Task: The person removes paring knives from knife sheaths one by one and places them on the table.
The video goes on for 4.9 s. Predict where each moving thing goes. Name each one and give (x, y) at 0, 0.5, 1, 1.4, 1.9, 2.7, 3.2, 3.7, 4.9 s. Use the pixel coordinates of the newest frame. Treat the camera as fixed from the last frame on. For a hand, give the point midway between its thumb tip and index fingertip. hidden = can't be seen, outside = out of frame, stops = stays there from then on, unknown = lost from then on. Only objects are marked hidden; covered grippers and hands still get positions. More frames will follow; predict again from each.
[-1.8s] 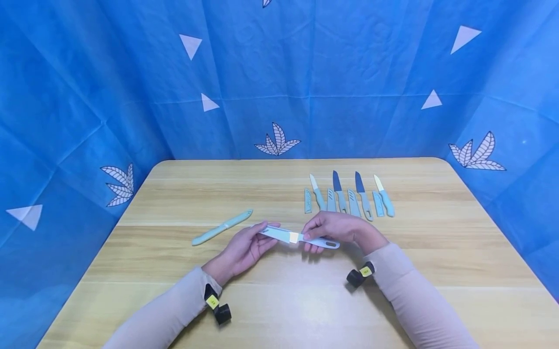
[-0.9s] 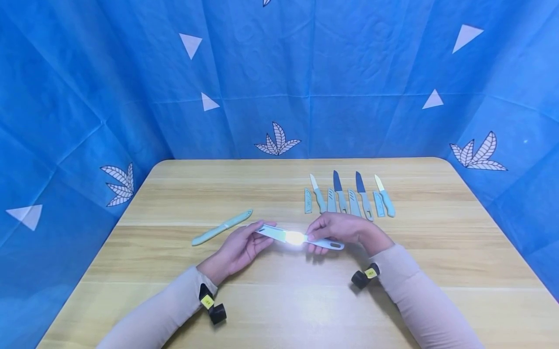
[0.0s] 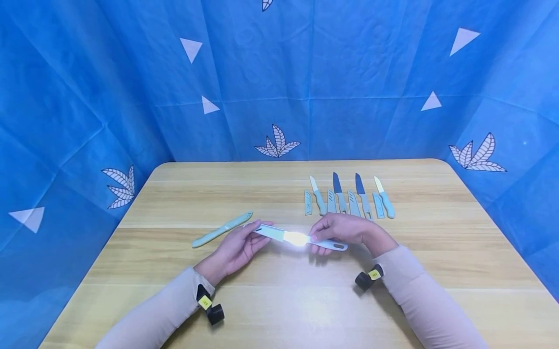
steel-bladed knife with pale blue handle: (310, 240) (312, 239) (314, 239) (316, 238) (319, 236) (319, 230) (318, 224) (317, 215) (309, 199)
pale blue slotted sheath: (270, 233) (268, 231) (266, 230) (264, 230) (260, 228) (257, 227) (255, 223) (255, 216) (258, 203)
left hand: (259, 223) (258, 222) (255, 222) (255, 222) (252, 220) (250, 221) (248, 218) (250, 211) (254, 198)
right hand: (308, 243) (309, 244) (311, 243) (314, 242) (317, 240) (318, 234) (317, 228) (315, 218) (308, 203)

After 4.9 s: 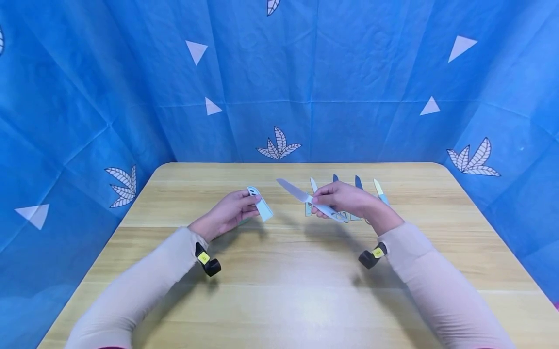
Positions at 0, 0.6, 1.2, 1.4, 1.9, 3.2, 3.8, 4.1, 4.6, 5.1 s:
steel-bladed knife with pale blue handle: (311, 200) (306, 193) (303, 190) (303, 189) (301, 187) (297, 186) (296, 188) stops
pale blue slotted sheath: (260, 204) (262, 198) (265, 194) (267, 195) (271, 191) (279, 193) (281, 197) stops
left hand: (257, 198) (259, 192) (263, 190) (265, 191) (268, 186) (277, 191) (280, 196) stops
right hand: (309, 204) (303, 197) (300, 193) (300, 192) (298, 188) (293, 187) (293, 192) stops

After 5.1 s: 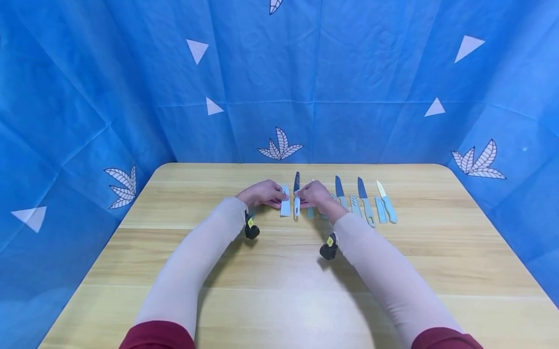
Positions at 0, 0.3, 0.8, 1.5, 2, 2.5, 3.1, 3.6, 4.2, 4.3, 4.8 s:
white-bladed knife with mint green handle: (223, 235) (223, 235) (223, 235) (223, 235) (223, 235) (223, 235) (223, 235) (223, 235) (224, 235) (226, 234) (242, 236)
left hand: (283, 200) (282, 200) (281, 201) (278, 203) (273, 200) (265, 207) (254, 213) (246, 222) (247, 221) (248, 220) (255, 213)
right hand: (292, 195) (292, 196) (293, 197) (295, 198) (293, 196) (288, 198) (278, 204) (273, 209) (270, 215) stops

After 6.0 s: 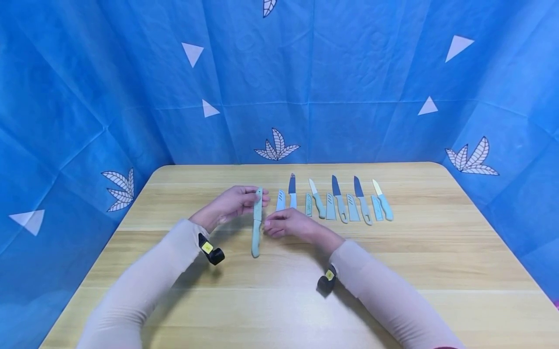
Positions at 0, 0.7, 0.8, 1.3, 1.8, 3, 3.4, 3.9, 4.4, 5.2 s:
white-bladed knife with mint green handle: (258, 223) (264, 217) (266, 217) (270, 216) (273, 214) (285, 221) (291, 225) (293, 230) (293, 237) (292, 238)
mint green sheath: (259, 204) (260, 197) (260, 197) (261, 197) (260, 196) (267, 208) (272, 212) (273, 217) (274, 226) (273, 228)
left hand: (259, 195) (258, 187) (258, 187) (257, 188) (257, 190) (259, 200) (264, 205) (266, 209) (268, 217) (266, 222)
right hand: (260, 226) (259, 227) (259, 229) (265, 225) (270, 222) (281, 227) (287, 229) (288, 233) (288, 241) (287, 243)

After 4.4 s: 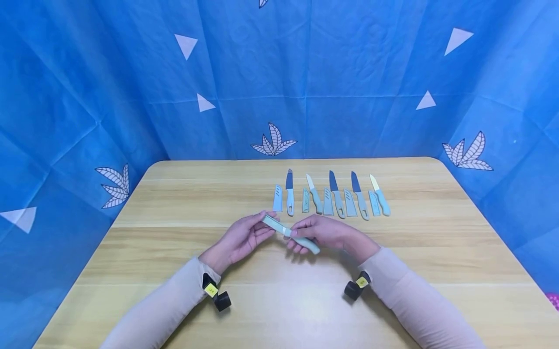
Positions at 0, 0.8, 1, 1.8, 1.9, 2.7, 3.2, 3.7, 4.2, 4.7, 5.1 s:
white-bladed knife with mint green handle: (291, 234) (290, 235) (291, 235) (293, 237) (293, 237) (293, 237) (296, 237) (299, 237) (301, 237) stops
right hand: (286, 238) (284, 239) (286, 240) (288, 242) (288, 242) (289, 242) (291, 242) (295, 242) (297, 243) stops

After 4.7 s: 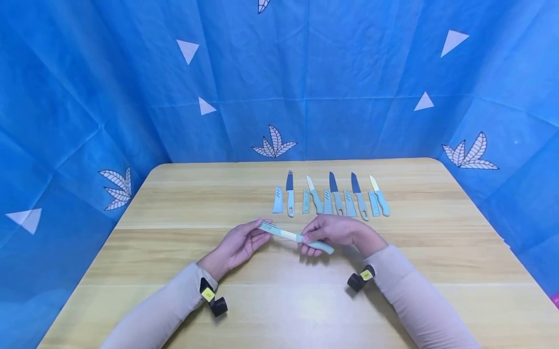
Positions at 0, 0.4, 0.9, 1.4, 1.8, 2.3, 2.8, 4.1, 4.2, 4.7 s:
white-bladed knife with mint green handle: (302, 238) (303, 240) (305, 238) (307, 237) (305, 233) (300, 226) (296, 219) (284, 202) (283, 201) (278, 196)
mint green sheath: (269, 229) (267, 228) (260, 227) (256, 225) (254, 224) (252, 221) (251, 216) (247, 202) (247, 201) (246, 197)
left hand: (260, 221) (258, 221) (251, 220) (248, 218) (246, 217) (246, 216) (244, 210) (242, 197) (242, 196) (242, 191)
right hand: (298, 245) (299, 245) (302, 245) (303, 242) (301, 237) (298, 230) (293, 222) (279, 206) (278, 204) (273, 199)

